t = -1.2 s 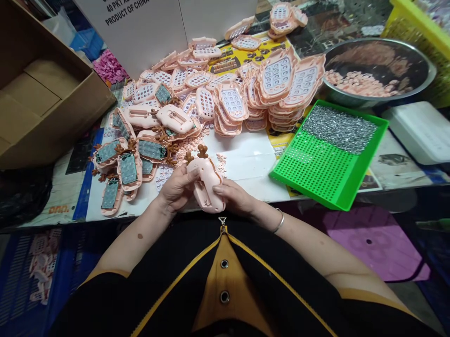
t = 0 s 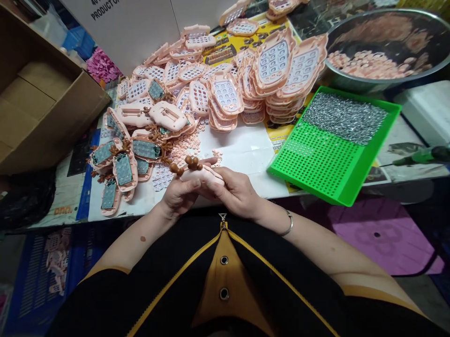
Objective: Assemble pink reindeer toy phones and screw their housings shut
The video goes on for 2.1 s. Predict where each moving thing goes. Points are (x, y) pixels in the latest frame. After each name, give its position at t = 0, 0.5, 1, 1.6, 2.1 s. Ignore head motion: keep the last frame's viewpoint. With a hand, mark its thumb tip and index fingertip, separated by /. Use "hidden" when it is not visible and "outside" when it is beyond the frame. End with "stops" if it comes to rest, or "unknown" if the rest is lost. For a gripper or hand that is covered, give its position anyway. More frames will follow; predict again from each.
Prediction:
pink reindeer toy phone: (202, 179) (203, 178) (212, 176) (221, 161) (225, 158)
left hand: (205, 179)/(214, 161) (211, 176)/(213, 160) (213, 178)/(211, 165) (222, 176)/(218, 157) (230, 176)/(218, 151)
right hand: (209, 185)/(202, 180) (206, 186)/(209, 188) (216, 184)/(213, 169) (227, 167)/(223, 157) (233, 158)/(223, 150)

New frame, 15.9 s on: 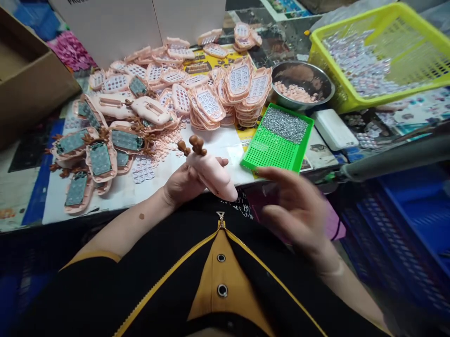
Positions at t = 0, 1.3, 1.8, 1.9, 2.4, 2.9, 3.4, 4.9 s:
pink reindeer phone housing with antlers and circuit board: (101, 159) (101, 159) (98, 161) (127, 159) (175, 167) (167, 163) (155, 165) (183, 160)
pink phone front shell with keypad: (209, 104) (209, 104) (209, 104) (209, 104) (209, 104) (209, 104) (189, 137) (193, 162)
left hand: (199, 166)/(214, 159) (75, 187)/(43, 167) (120, 168)/(79, 139) (143, 170)/(111, 138) (168, 154)/(190, 151) (150, 141)/(182, 146) (129, 145)/(164, 142) (195, 156)/(189, 145)
right hand: (253, 209)/(252, 171) (185, 199)/(185, 196) (182, 189)/(184, 189) (177, 180)/(179, 177) (180, 155)/(186, 155) (221, 120)/(221, 125) (208, 151)/(205, 153) (188, 172)/(186, 166)

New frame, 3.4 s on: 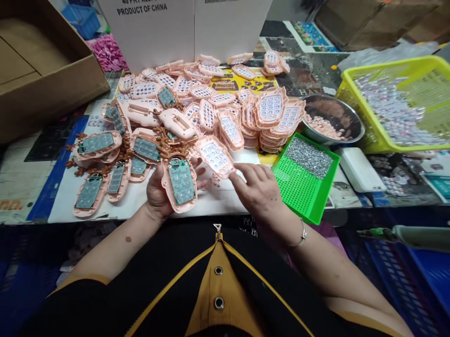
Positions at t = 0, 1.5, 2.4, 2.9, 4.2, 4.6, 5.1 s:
pink reindeer phone housing with antlers and circuit board: (181, 183) (207, 181) (213, 198) (215, 185) (199, 169) (209, 166) (233, 190)
pink phone front shell with keypad: (215, 156) (217, 184) (216, 199) (214, 191) hidden hidden hidden
left hand: (161, 163)/(191, 159) (224, 181)/(215, 166) (215, 179)/(221, 173) (218, 178)/(213, 170) (192, 155)/(208, 150) (199, 152)/(219, 156) (234, 176)/(241, 174)
right hand: (234, 175)/(230, 176) (214, 197)/(207, 186) (224, 214)/(205, 200) (219, 198)/(212, 189) (205, 192)/(205, 162) (205, 193)/(220, 156) (242, 194)/(233, 168)

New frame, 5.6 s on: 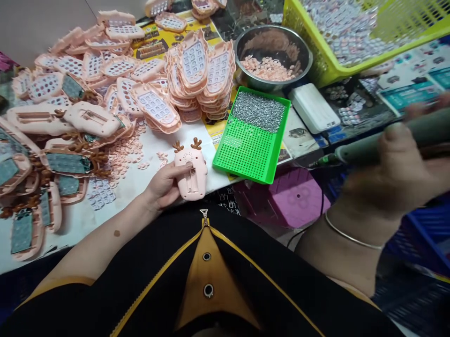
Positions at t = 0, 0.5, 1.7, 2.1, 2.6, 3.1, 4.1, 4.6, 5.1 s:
pink reindeer phone housing with antlers and circuit board: (191, 173) (195, 171) (196, 171) (197, 180) (196, 181) (196, 180) (198, 178) (198, 181) (197, 185)
gray electric screwdriver: (397, 139) hidden (286, 101) (249, 141) (244, 139) (251, 139) (282, 101) (235, 140) (203, 144)
left hand: (195, 166)/(198, 157) (200, 162)/(202, 155) (203, 165)/(204, 157) (206, 175)/(206, 166) (206, 173)/(208, 167) (206, 173)/(207, 167) (207, 172)/(207, 167) (208, 176)/(208, 171) (207, 177)/(206, 173)
right hand: (383, 118)/(398, 101) (310, 124)/(326, 57) (258, 122)/(267, 107) (254, 161)/(254, 125) (209, 168)/(222, 153) (215, 171)/(224, 152) (263, 111)/(272, 108) (258, 130)/(252, 131) (201, 159)/(200, 138)

